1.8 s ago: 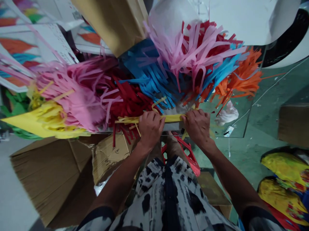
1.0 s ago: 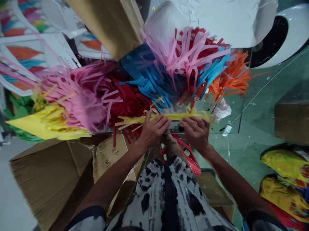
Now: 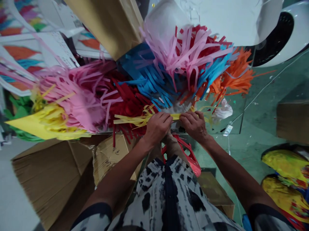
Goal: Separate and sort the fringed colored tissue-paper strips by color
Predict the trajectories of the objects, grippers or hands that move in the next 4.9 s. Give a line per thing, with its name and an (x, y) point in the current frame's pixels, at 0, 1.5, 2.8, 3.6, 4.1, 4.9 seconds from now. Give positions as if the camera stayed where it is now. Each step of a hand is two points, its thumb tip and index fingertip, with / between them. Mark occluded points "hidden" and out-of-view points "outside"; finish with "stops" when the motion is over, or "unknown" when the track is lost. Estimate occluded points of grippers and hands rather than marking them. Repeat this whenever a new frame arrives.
yellow fringed tissue-paper tassel: (175, 116) (174, 116) (174, 115) (173, 113) (189, 141) (118, 67)
left hand: (172, 122)/(172, 119) (170, 120)/(172, 118) (164, 119)/(169, 117) (171, 118)/(172, 118) (207, 128)/(194, 128) (126, 24)/(126, 55)
right hand: (181, 120)/(179, 119) (184, 120)/(179, 117) (185, 120)/(178, 116) (177, 116)/(174, 116) (206, 118)/(201, 118) (164, 19)/(161, 19)

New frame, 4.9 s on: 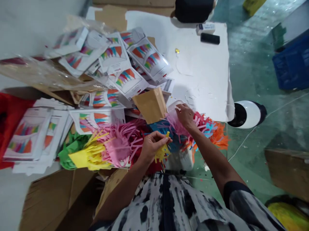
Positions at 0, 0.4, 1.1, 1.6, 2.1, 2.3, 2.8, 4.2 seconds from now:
yellow fringed tissue-paper tassel: (163, 149) (156, 141) (175, 154) (176, 180) (183, 201) (181, 206) (179, 132) (166, 131)
left hand: (170, 139)/(164, 139) (164, 129)/(164, 128) (179, 152)/(179, 151) (181, 177)/(180, 174) (190, 194)/(187, 185) (190, 195)/(189, 191) (125, 166)/(127, 164) (97, 155)/(98, 154)
right hand: (178, 109)/(176, 106) (176, 108)/(175, 110) (182, 152)/(180, 151) (188, 176)/(187, 174) (191, 191)/(190, 186) (191, 191)/(191, 187) (189, 151)/(191, 148) (170, 163)/(171, 163)

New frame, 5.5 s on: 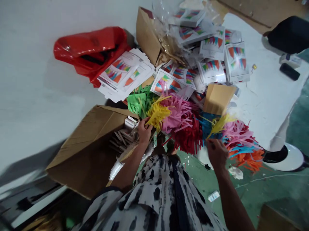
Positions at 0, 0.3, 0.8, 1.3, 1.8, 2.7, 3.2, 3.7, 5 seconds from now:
yellow fringed tissue-paper strip: hidden (154, 114) (152, 115) (153, 115) (152, 116) (153, 111) (193, 98) (209, 145) (229, 187)
left hand: (152, 126)/(150, 118) (152, 124)/(150, 118) (145, 122)/(143, 118) (144, 119)/(144, 118) (144, 119)/(145, 119) (148, 116)/(145, 112) (149, 115)/(146, 110) (152, 115)/(148, 109) (226, 185)/(217, 183)
right hand: (208, 141)/(208, 141) (158, 116)/(156, 111) (157, 113)/(157, 115) (158, 112)/(160, 115) (157, 115)/(157, 116) (154, 103)/(153, 106) (227, 88)/(217, 90) (233, 149)/(229, 147) (241, 190)/(240, 190)

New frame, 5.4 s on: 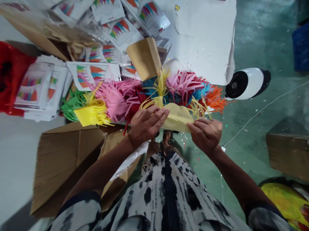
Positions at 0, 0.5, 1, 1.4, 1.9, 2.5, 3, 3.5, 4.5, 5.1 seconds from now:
yellow fringed tissue-paper strip: (177, 117) (173, 122) (172, 123) (171, 123) (173, 123) (172, 123) (174, 123) (175, 123) (172, 122) (171, 122)
left hand: (160, 121)/(169, 112) (166, 135)/(173, 130) (167, 124)/(166, 124) (164, 123)/(162, 122) (171, 131)/(175, 123) (164, 134)/(170, 128) (171, 130)/(174, 127) (171, 128)/(173, 126) (167, 122)/(164, 123) (166, 122)/(165, 121)
right hand: (190, 126)/(186, 126) (178, 133)/(175, 132) (180, 125)/(180, 127) (179, 123)/(180, 125) (178, 121)/(180, 124) (180, 133)/(175, 126) (181, 128)/(177, 127) (180, 128)/(178, 127) (179, 122)/(179, 125) (179, 120)/(181, 123)

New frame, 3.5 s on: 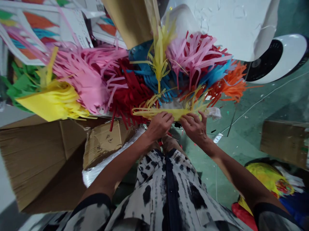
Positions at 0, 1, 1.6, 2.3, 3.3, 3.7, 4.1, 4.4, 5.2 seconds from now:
left hand: (172, 122)/(174, 119) (166, 115)/(164, 115) (166, 113)/(164, 112) (161, 119)/(165, 117) (165, 111)/(161, 111) (170, 111)/(170, 109) (168, 117)/(172, 114) (164, 115)/(167, 114) (173, 112)/(172, 113)
right hand: (184, 121)/(180, 121) (182, 114)/(183, 117) (182, 111)/(184, 115) (188, 121)/(183, 118) (184, 112)/(185, 114) (182, 113)/(181, 111) (194, 120)/(187, 115) (184, 120)/(178, 115) (183, 116)/(179, 114)

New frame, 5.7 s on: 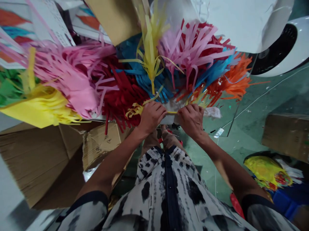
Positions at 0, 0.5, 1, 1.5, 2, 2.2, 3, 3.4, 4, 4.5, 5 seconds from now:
yellow fringed tissue-paper strip: (171, 112) (173, 113) (172, 113) (175, 114) (170, 127) (172, 128) (182, 230) hidden (105, 118) (88, 86) (97, 90)
left hand: (168, 112)/(165, 112) (167, 111)/(167, 110) (161, 120)/(169, 113) (170, 125)/(173, 117) (169, 135)/(171, 131) (172, 136)/(174, 132) unknown
right hand: (179, 112)/(179, 113) (182, 112)/(181, 111) (182, 121)/(175, 114) (182, 122)/(177, 116) (174, 131)/(170, 129) (175, 130)/(170, 129) unknown

